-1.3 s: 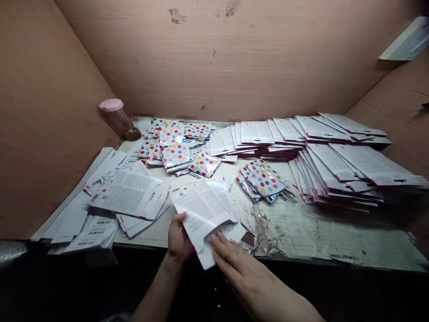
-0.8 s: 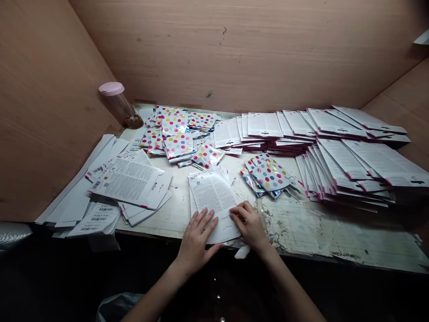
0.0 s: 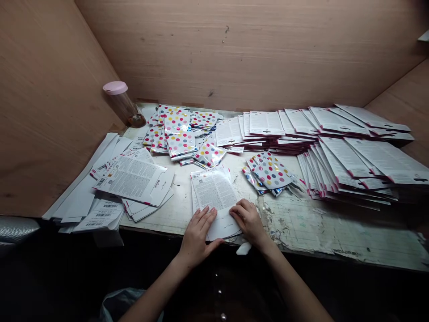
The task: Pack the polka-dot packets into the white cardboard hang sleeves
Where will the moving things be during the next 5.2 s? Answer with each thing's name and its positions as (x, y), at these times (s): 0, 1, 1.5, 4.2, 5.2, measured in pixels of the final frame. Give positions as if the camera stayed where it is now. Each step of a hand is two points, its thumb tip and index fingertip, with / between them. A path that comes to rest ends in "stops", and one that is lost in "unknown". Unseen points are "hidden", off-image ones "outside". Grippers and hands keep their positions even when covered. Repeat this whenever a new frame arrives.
white cardboard hang sleeve: (216, 202) (222, 204) (219, 199) (275, 121) (275, 121)
white cardboard hang sleeve: (198, 196) (198, 196) (198, 196) hidden (209, 213)
left hand: (222, 239)/(218, 212) (217, 241)/(222, 232) (211, 221)/(200, 211) unknown
right hand: (232, 210)/(231, 212) (237, 240)/(229, 233) (236, 224)/(230, 218) (278, 185)/(268, 171) (226, 236)/(210, 225)

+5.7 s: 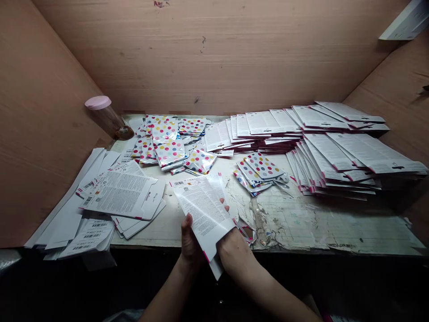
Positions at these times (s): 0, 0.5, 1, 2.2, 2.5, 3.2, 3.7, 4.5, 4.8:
white cardboard hang sleeve: (204, 217) (211, 209) (211, 209) (210, 209) (210, 209) (210, 210) (213, 211) (208, 205) (208, 206)
left hand: (186, 210)/(210, 199) (216, 225)/(225, 210) (222, 252)/(223, 208) (222, 258)/(224, 209) (222, 259)/(223, 209) (223, 259)/(222, 208) (218, 256)/(224, 219) (203, 227)/(193, 224) (205, 225)/(202, 224)
right hand: (217, 245)/(203, 234) (235, 222)/(228, 220) (228, 221)/(225, 224) (227, 223)/(226, 227) (235, 233)/(230, 231) (226, 219)/(226, 222) (242, 263)/(239, 267) (222, 234)/(218, 225) (219, 234)/(214, 217)

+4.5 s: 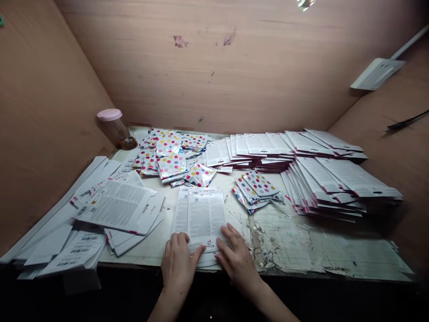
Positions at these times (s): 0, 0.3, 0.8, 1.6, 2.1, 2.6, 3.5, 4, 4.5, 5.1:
white cardboard hang sleeve: (206, 220) (206, 221) (270, 143) stops
white cardboard hang sleeve: (181, 213) (181, 213) (181, 213) (187, 214) (194, 244) (155, 227) (181, 225) (200, 242) (208, 224) (207, 224)
polka-dot foil packet: (260, 184) (260, 184) (260, 184) (260, 184) (260, 184) (257, 184) (235, 229) hidden hidden hidden
left hand: (200, 243)/(190, 240) (203, 241)/(200, 240) (187, 227)/(178, 222) (197, 238)/(190, 225) unknown
right hand: (219, 252)/(216, 242) (217, 251)/(213, 233) (262, 153)/(260, 145) (227, 234)/(222, 230) (236, 245)/(226, 233) (254, 197)/(253, 190) (228, 253)/(209, 235) (210, 264)/(196, 242) (235, 233)/(230, 227) (224, 233)/(224, 235)

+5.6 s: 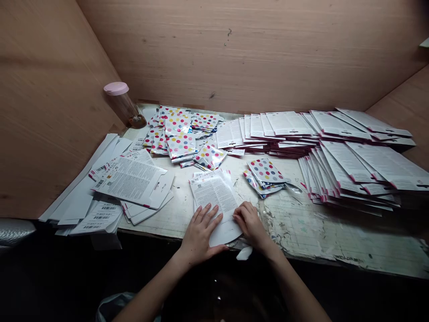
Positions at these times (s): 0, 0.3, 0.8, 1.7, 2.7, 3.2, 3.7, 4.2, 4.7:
white cardboard hang sleeve: (216, 206) (215, 205) (219, 209) (217, 201) (298, 121) stops
white cardboard hang sleeve: (228, 185) (228, 185) (228, 185) (228, 185) (210, 188) (212, 195) (175, 211) (197, 214) (188, 207)
polka-dot foil packet: (265, 171) (265, 171) (265, 171) (265, 171) (265, 171) (265, 171) (265, 171) (261, 176) (228, 225)
left hand: (227, 248)/(223, 215) (227, 247)/(224, 215) (222, 251)/(224, 230) (209, 218)/(203, 229) (204, 209)/(201, 199) (206, 239)/(208, 208) (141, 218)/(185, 183) (149, 203)/(187, 177) (150, 199)/(186, 176)
right hand: (233, 215)/(232, 217) (231, 213)/(231, 215) (240, 253)/(236, 245) (224, 229)/(219, 211) (238, 211)/(231, 207) (240, 215)/(236, 212) (255, 189)/(249, 192) (272, 182)/(265, 166) (247, 243)/(226, 224)

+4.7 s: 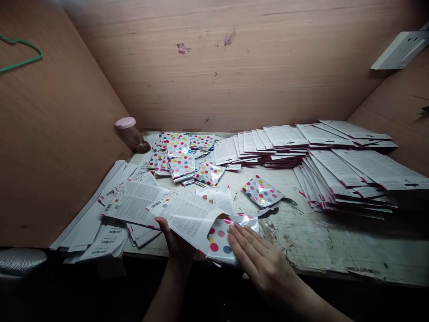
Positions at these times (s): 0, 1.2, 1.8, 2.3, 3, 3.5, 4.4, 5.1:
white cardboard hang sleeve: (189, 221) (215, 231) (219, 226) (219, 225) (218, 215) (216, 217) (214, 218) (280, 136)
white cardboard hang sleeve: (221, 199) (221, 199) (221, 199) (221, 199) (221, 199) (221, 199) (221, 199) (201, 209)
left hand: (156, 218)/(187, 194) (204, 218)/(214, 210) (226, 279)/(224, 242) (225, 270)/(224, 241) (212, 244)/(211, 236) (213, 242)/(204, 242) (198, 225)/(193, 230) (206, 225)/(196, 213)

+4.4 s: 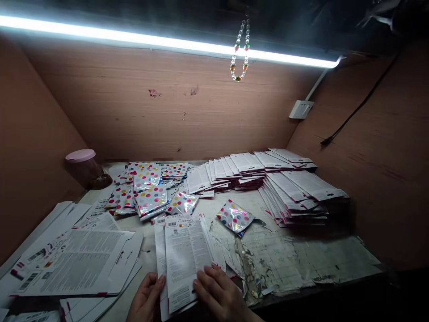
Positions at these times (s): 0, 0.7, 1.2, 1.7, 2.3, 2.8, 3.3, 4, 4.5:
white cardboard hang sleeve: (188, 259) (242, 166) stops
white cardboard hang sleeve: (161, 246) (173, 251) (178, 249) (171, 253) (162, 258) (170, 261) (197, 271) (205, 243) (202, 254)
polka-dot foil packet: (235, 216) (235, 216) (235, 216) (234, 214) (211, 281) hidden hidden hidden hidden
left hand: (171, 274)/(165, 282) (180, 272)/(169, 257) (195, 290)/(187, 274) unknown
right hand: (203, 298)/(193, 280) (237, 192)/(231, 191) (211, 257)/(207, 258) (224, 237)/(222, 230) (231, 285)/(210, 269) (211, 289)/(198, 278) unknown

